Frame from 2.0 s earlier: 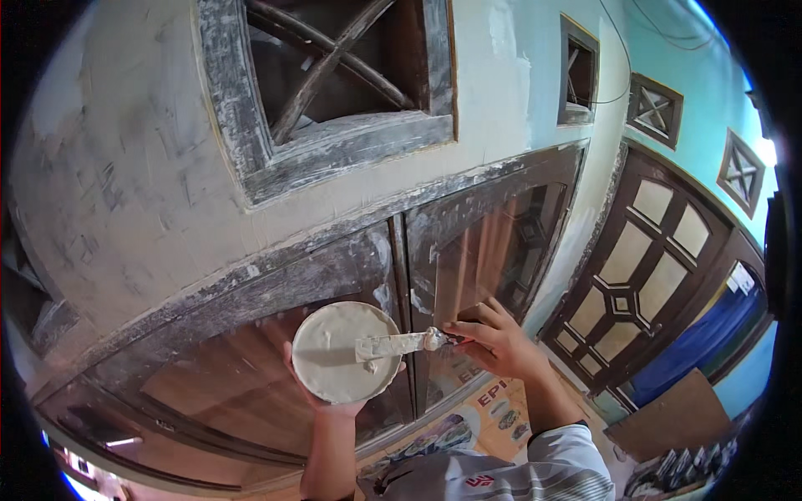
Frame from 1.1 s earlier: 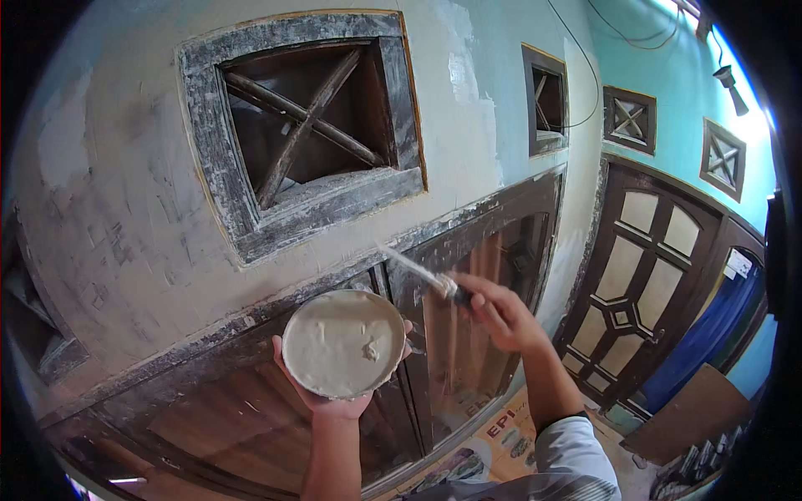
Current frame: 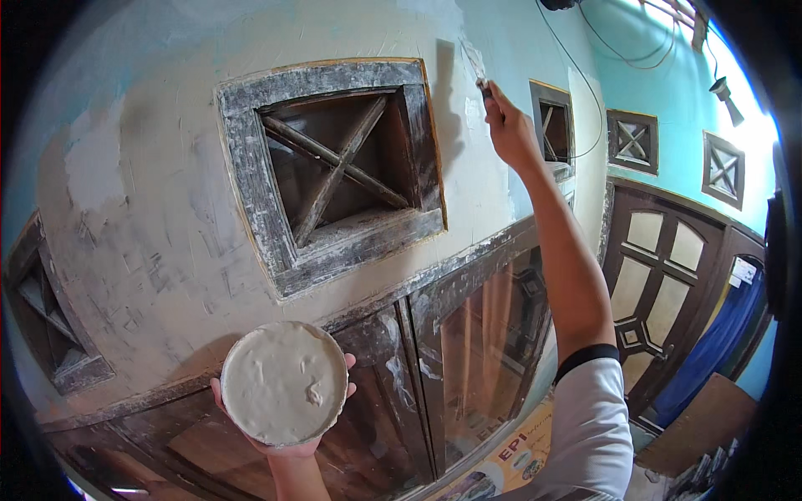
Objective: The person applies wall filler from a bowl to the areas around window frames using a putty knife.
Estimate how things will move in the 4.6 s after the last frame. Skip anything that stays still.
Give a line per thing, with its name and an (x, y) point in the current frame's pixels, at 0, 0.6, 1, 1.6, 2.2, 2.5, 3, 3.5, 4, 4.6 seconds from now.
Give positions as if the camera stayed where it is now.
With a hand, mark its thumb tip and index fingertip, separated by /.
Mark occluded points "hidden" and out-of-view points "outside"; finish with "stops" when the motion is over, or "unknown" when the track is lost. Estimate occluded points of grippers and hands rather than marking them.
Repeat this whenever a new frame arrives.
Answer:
round bowl of wall filler: (284, 383) (288, 380) (287, 383) (337, 385) (326, 405) (313, 412) (300, 435) (307, 434) (324, 409) (327, 388)
putty knife: (480, 78) (479, 82) (488, 96) (495, 265) (398, 397) (387, 401) (368, 410) (382, 381) (406, 367) (472, 205)
left hand: (212, 381)/(274, 328) (216, 380)/(276, 329) (219, 383)/(276, 333) (271, 385)/(324, 345) (263, 401)/(311, 370) (251, 402)/(301, 373) (244, 406)/(306, 389) (251, 406)/(301, 387) (263, 384)/(322, 364) (262, 361)/(340, 336)
right hand: (488, 104)/(488, 88) (484, 109)/(487, 89) (494, 122)/(495, 101) (515, 269)/(500, 244) (441, 393)/(415, 380) (427, 398)/(401, 386) (404, 405)/(381, 396) (414, 360)/(401, 360) (446, 369)/(423, 347) (495, 223)/(479, 205)

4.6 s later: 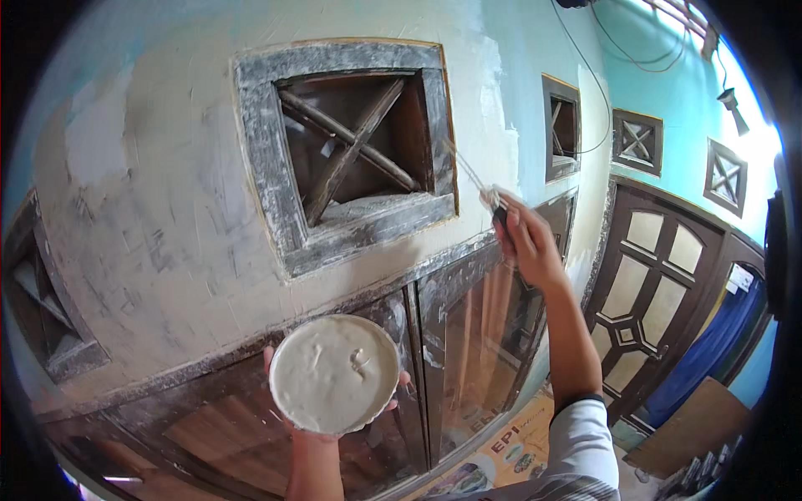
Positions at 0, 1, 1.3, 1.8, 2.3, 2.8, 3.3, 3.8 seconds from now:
round bowl of wall filler: (335, 373) (291, 378) (287, 385) (286, 388) (293, 382) (290, 381) (276, 388) (277, 391)
putty knife: (485, 192) (491, 75) (498, 113) (498, 120) (505, 132) (496, 139) (484, 141) (489, 155)
left hand: (267, 345)/(350, 319) (223, 357)/(297, 320) (222, 366)/(295, 330) (223, 370)/(291, 334) (230, 368)/(295, 331) (228, 372)/(288, 333) (215, 379)/(276, 337) (218, 382)/(274, 341)
right hand: (508, 210)/(491, 193) (496, 102)/(499, 82) (501, 137)/(506, 112) (502, 144)/(504, 118) (507, 153)/(509, 128) (501, 164)/(504, 138) (493, 164)/(493, 136) (496, 178)/(498, 150)

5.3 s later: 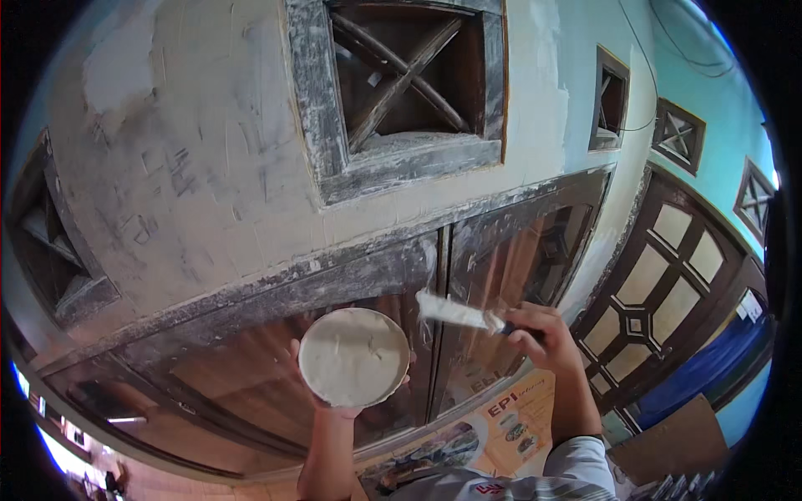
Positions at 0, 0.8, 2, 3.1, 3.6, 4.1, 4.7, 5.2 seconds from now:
round bowl of wall filler: (353, 357) (336, 382) (360, 351) (311, 329) stops
putty knife: (481, 321) (416, 368) (453, 313) (543, 68) (542, 79) (542, 80) (549, 100) (554, 98)
left hand: (289, 343)/(353, 317) (278, 364)/(332, 342) (289, 320)/(381, 296) (244, 313)/(317, 272) (251, 311)/(320, 272) (252, 312)/(323, 274) (248, 317)/(316, 277) (251, 319)/(317, 280)
right hand: (516, 319)/(508, 296) (452, 371)/(437, 359) (482, 325)/(476, 295) (547, 94)/(554, 72) (544, 103)/(551, 81) (544, 105)/(552, 81) (547, 122)/(553, 95) (557, 122)/(562, 98)

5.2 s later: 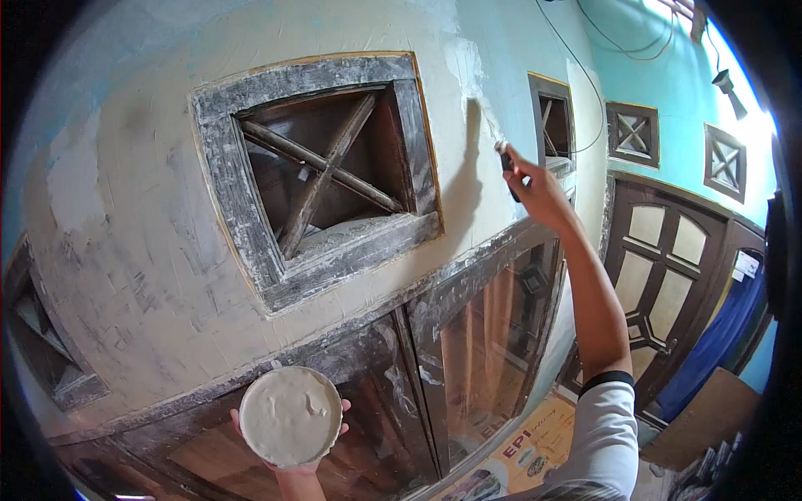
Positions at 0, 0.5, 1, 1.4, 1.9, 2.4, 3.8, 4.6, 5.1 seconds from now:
round bowl of wall filler: (291, 416) (291, 418) (295, 419) (301, 423) (319, 445) (298, 483) (268, 492) (264, 495) (271, 486)
putty knife: (499, 144) (486, 168) (488, 180) (483, 173) (471, 363) (377, 437) (364, 442) (317, 482) (318, 483)
left hand: (232, 410)/(287, 371) (233, 413)/(286, 374) (238, 412)/(292, 375) (241, 418)/(296, 381) (262, 437)/(317, 408) (246, 480)/(291, 450) (219, 491)/(261, 459) outside/(240, 464) outside/(244, 455)
right hand: (505, 169)/(508, 141) (492, 194)/(495, 162) (492, 206)/(494, 176) (487, 206)/(489, 174) (488, 375)/(472, 361) (402, 448)/(392, 435) (386, 449)/(374, 433) (358, 484)/(326, 473) (358, 487)/(328, 479)

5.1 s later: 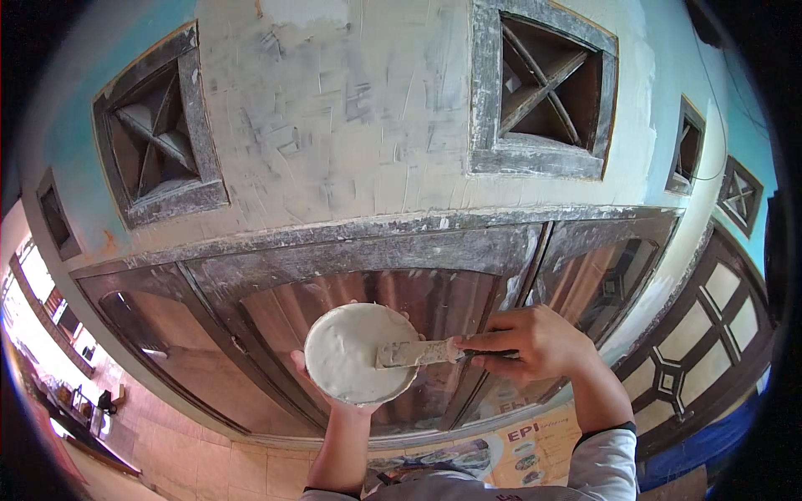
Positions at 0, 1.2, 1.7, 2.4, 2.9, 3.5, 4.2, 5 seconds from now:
round bowl of wall filler: (362, 353) (421, 309) (361, 275) (292, 311) (292, 311) (282, 314) (265, 323) (263, 328)
putty knife: (442, 351) (509, 287) (476, 101) (485, 61) (482, 75) (468, 66) (456, 116) (473, 133)
left hand: (289, 356)/(347, 313) (336, 307)/(409, 260) (263, 274)/(368, 206) (213, 312)/(308, 248) (219, 312)/(309, 256) (207, 315)/(291, 257) (199, 327)/(271, 266) (199, 334)/(267, 276)
right hand: (480, 364)/(459, 346) (539, 306)/(527, 268) (505, 155)/(501, 97) (486, 117)/(496, 65) (478, 133)/(493, 80) (465, 120)/(481, 72) (454, 162)/(471, 112) (461, 183)/(483, 131)

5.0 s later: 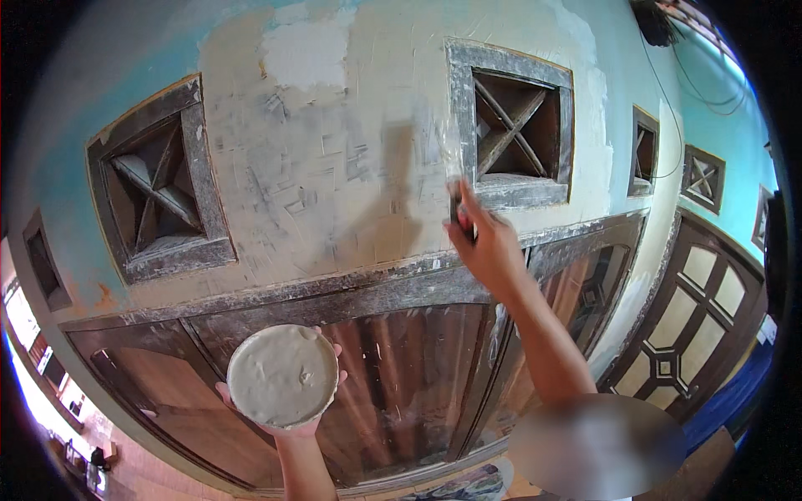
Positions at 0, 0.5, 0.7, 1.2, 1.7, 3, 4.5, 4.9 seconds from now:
round bowl of wall filler: (283, 377) (285, 386) (299, 380) (334, 388) (358, 391) (349, 380) (305, 375) hidden
putty knife: (454, 182) (450, 229) (453, 147) (468, 308) (427, 378) (439, 350) (446, 210) (451, 175)
left hand: (220, 388)/(282, 328) (223, 394)/(286, 337) (234, 388)/(300, 332) (269, 392)/(327, 348) (294, 391)/(343, 358) (274, 378)/(330, 334) (238, 375)/(314, 323) unknown
right hand: (447, 227)/(462, 178) (447, 262)/(460, 215) (452, 202)/(466, 152) (478, 340)/(474, 305) (472, 388)/(445, 369) (481, 364)/(463, 346) (451, 249)/(454, 211) (456, 219)/(461, 178)

